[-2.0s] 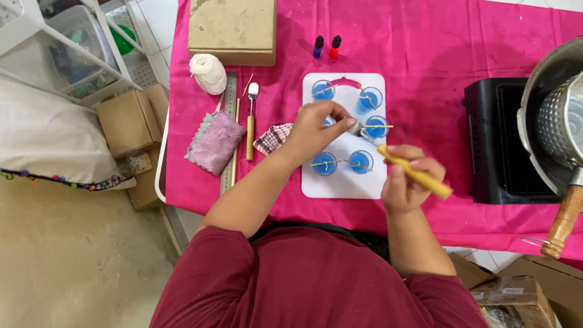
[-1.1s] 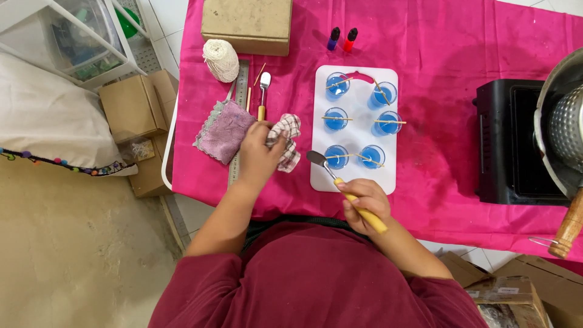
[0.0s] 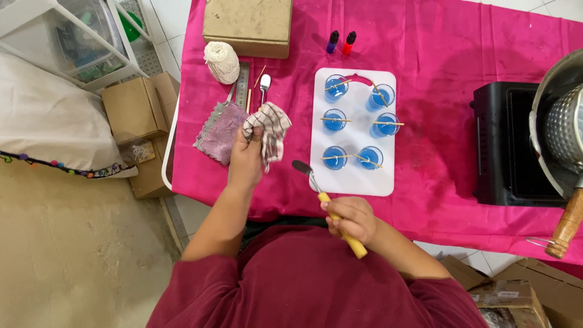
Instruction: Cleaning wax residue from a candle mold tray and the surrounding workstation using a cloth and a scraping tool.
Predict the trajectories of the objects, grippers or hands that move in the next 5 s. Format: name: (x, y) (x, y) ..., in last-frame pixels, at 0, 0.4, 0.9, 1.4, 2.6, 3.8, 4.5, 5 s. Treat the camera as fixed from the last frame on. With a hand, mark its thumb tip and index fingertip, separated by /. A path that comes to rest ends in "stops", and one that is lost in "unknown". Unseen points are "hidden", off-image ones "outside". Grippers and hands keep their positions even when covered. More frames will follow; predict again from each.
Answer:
yellow-handled metal scraper: (329, 206) (319, 200) (317, 195) (324, 196) (325, 205) (330, 204) (329, 185) (303, 169)
checkered cloth: (269, 129) (295, 161) (291, 156) (288, 153) (291, 160) (234, 126) (283, 118) (284, 117)
left hand: (254, 129)/(259, 125) (294, 165)/(293, 148) (290, 158)/(279, 155) (281, 156)/(287, 143) (304, 187)/(301, 148) (236, 124)/(226, 124) (280, 142)/(272, 161) (302, 167)/(315, 164)
right hand: (327, 221)/(334, 224) (315, 211)/(320, 213) (314, 206)/(318, 209) (321, 208)/(325, 211) (325, 218)/(329, 221) (329, 219)/(330, 218) (332, 205)/(335, 199) (305, 204)/(306, 182)

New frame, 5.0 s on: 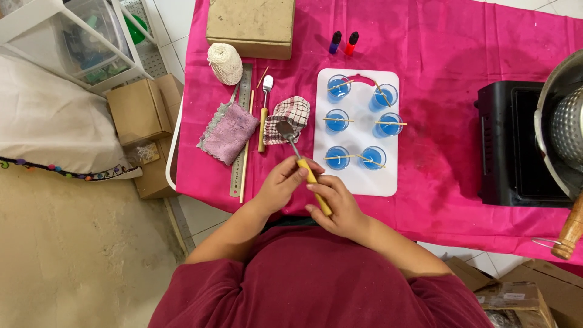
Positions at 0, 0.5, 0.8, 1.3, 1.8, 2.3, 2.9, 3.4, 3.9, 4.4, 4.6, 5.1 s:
yellow-handled metal scraper: (306, 169) (296, 156) (302, 145) (303, 141) (297, 142) (300, 142) stops
black-handled scissors: (233, 97) (233, 97) (233, 97) (233, 97) (233, 97) (233, 97) (233, 97) (233, 97) (233, 96) (229, 93) (217, 88) (298, 149)
left hand: (305, 168)/(318, 166) (305, 165)/(303, 158) (291, 150)/(291, 148) (285, 132)/(290, 122) (280, 135)/(281, 123) (263, 126)/(259, 129) (261, 127)/(260, 125) (247, 105)/(246, 106) (235, 106)/(227, 100) (232, 94)/(230, 87) (225, 81)/(223, 78) (293, 129)/(297, 123)
right hand: (307, 205)/(308, 183) (296, 194)/(293, 180) (294, 181)/(295, 167) (298, 179)/(296, 167) (295, 184)/(294, 168) (293, 186)/(293, 159) (289, 198)/(283, 175) (290, 204)/(282, 187) (288, 205)/(280, 188) (289, 206)/(281, 191) (291, 209)/(282, 200) (345, 189)/(337, 182)

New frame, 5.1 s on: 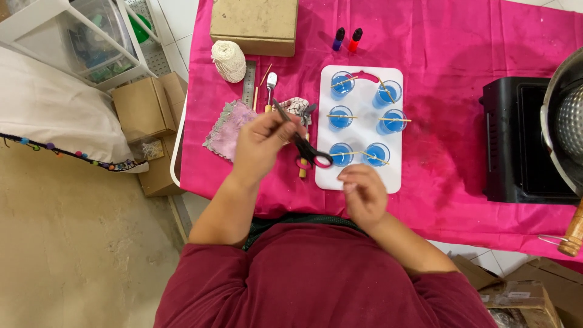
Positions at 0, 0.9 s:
black-handled scissors: (302, 142) (361, 156)
left hand: (297, 125)/(300, 119) (342, 141)/(347, 133)
right hand: (348, 185)/(340, 178) (361, 178)/(363, 154)

